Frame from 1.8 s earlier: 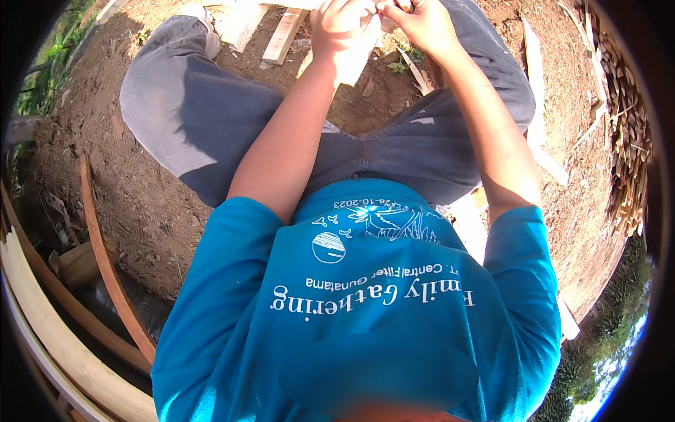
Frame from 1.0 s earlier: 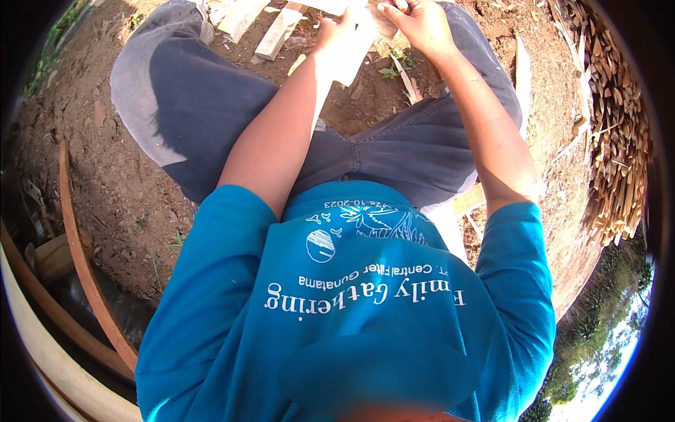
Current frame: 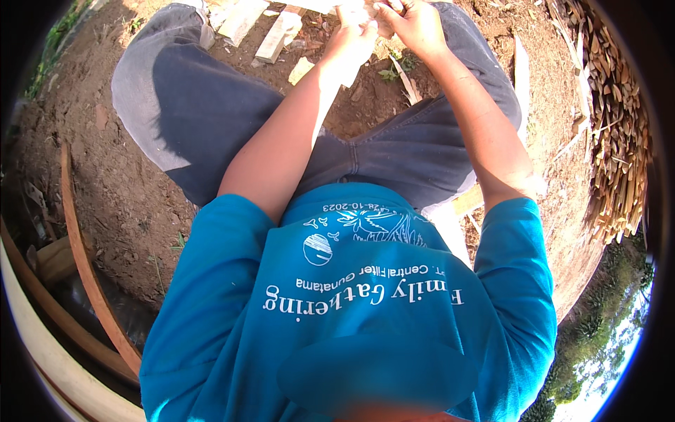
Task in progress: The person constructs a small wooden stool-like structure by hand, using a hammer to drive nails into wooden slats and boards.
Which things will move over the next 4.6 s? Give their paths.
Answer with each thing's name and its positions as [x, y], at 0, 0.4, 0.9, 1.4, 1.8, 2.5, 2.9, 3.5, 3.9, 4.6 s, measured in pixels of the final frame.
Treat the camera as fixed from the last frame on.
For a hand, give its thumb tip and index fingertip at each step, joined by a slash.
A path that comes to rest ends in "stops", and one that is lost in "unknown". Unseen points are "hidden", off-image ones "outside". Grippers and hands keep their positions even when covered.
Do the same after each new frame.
wooden-handled hammer: [397, 5] [394, 9] [413, 37] [433, 27] [414, 24] [407, 61] [408, 38] [404, 28] [429, 14] [412, 19]
left hand: [369, 22]/[359, 14] [368, 15]/[369, 6] [381, 13]/[389, 4] [373, 11]/[379, 4] [369, 14]/[373, 8] [372, 19]/[378, 11] [376, 15]/[381, 13] [380, 16]/[381, 16] [374, 22]/[376, 17] [337, 9]/[359, 30]
right hand: [381, 5]/[384, 0] [377, 8]/[380, 2] [418, 53]/[415, 51] [423, 31]/[412, 24] [412, 22]/[407, 19] [375, 4]/outside [414, 51]/[414, 50] [410, 43]/[408, 32] [425, 32]/[414, 26] [421, 31]/[414, 25]

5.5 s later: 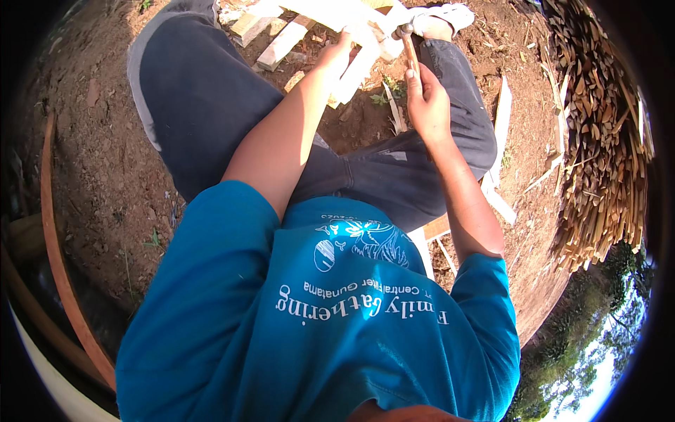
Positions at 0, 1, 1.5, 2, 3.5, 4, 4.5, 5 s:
wooden-handled hammer: [411, 57] [471, 53] [431, 47] [400, 59] [440, 44] [408, 49] [405, 58] [405, 54]
right hand: [417, 69]/[415, 61] [437, 70]/[434, 53] [426, 69]/[429, 53] [406, 71]/[407, 61] [422, 68]/[423, 52] [406, 63]/[410, 48] [413, 64]/[414, 53] [401, 68]/[407, 55]

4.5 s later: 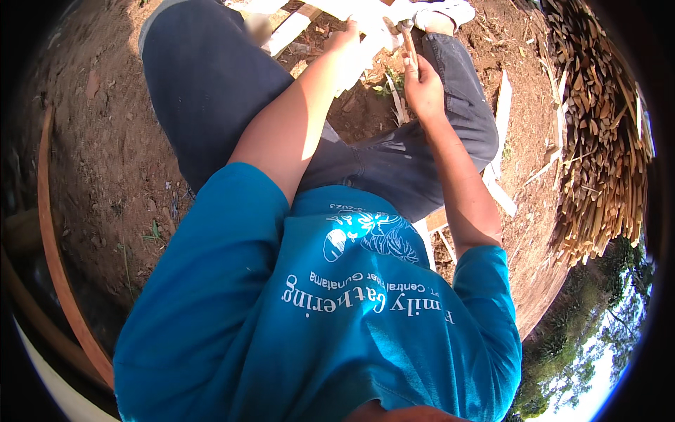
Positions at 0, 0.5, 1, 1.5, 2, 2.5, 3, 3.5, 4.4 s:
wooden-handled hammer: [410, 49] [410, 45] [455, 37] [448, 32] [450, 25] [450, 26] [446, 25] [450, 32] [458, 40]
left hand: [359, 19]/[372, 34] [363, 23]/[371, 41] [376, 26]/[381, 41] [380, 24]/[384, 37] [377, 26]/[378, 38] [373, 29]/[373, 39] [372, 29]/[372, 38] [375, 32]/[374, 40] [377, 33]/[375, 38]
right hand: [418, 55]/[419, 45] [406, 58]/[412, 46] [420, 49]/[421, 36] [406, 46]/[408, 33] [414, 44]/[414, 40] [425, 42]/[421, 52] [409, 43]/[412, 53] [410, 43]/[414, 51] [445, 34]/[443, 52]

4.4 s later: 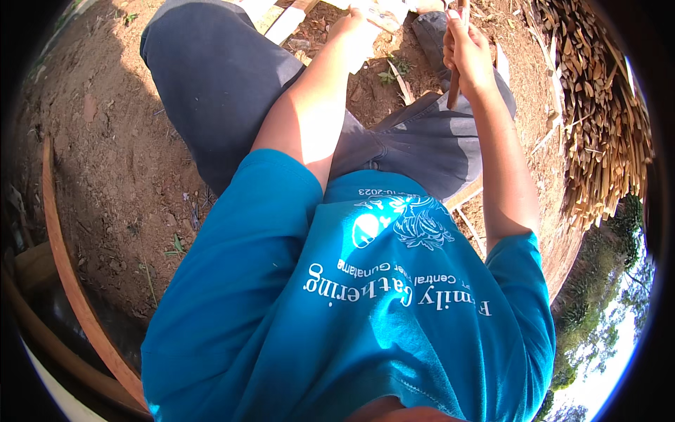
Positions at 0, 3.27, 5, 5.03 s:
wooden-handled hammer: [463, 21] hidden [491, 22] [490, 21]
left hand: [381, 22]/[378, 26] [279, 6]/[285, 24] [118, 115]/[117, 107] [123, 88]/[123, 79]

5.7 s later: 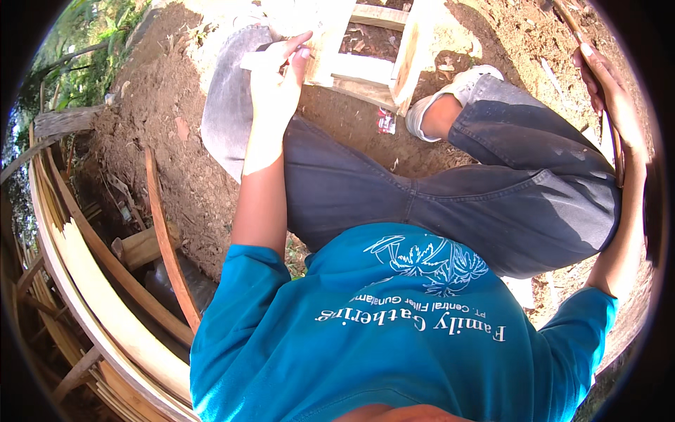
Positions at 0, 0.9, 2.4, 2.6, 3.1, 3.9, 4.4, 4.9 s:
wooden-handled hammer: [581, 40] [574, 45] [360, 49] [358, 54] [348, 58] [353, 55] [352, 71] [376, 57]
left hand: [306, 52]/[309, 34] [326, 65]/[321, 58] [330, 63]/[329, 55] [330, 62]/[329, 55] [332, 64]/[330, 57] [332, 59]/[331, 52] [334, 63]/[330, 56] [294, 73]/[309, 76]
right hand: [588, 51]/[579, 51] [575, 57]/[561, 37] [379, 88]/[371, 53] [369, 90]/[351, 48] [367, 89]/[351, 48] [371, 76]/[345, 34] [374, 98]/[363, 67] [413, 92]/[401, 67]

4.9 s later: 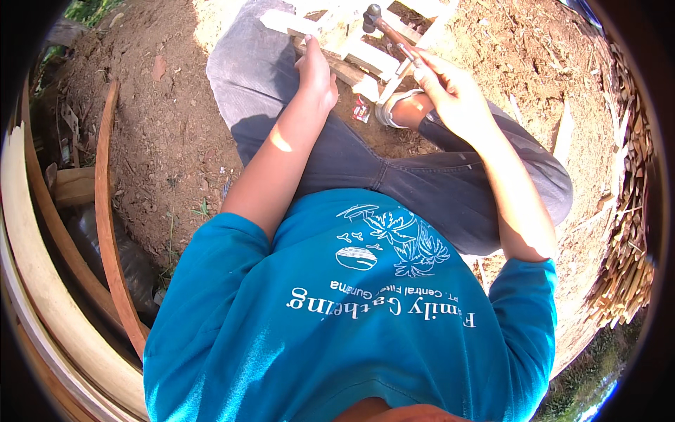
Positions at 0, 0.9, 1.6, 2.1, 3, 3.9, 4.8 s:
wooden-handled hammer: [398, 40] outside outside [378, 39] [387, 29] [424, 6] outside
left hand: [306, 38]/[309, 50] [311, 42]/[336, 45] [311, 37]/[335, 45] [313, 35]/[341, 41] stops
right hand: [419, 74]/[412, 56] [420, 37]/[418, 9] [431, 24]/outside [394, 68]/[391, 43] [397, 60]/[392, 36] [412, 43]/[411, 26] [428, 32]/[420, 18]

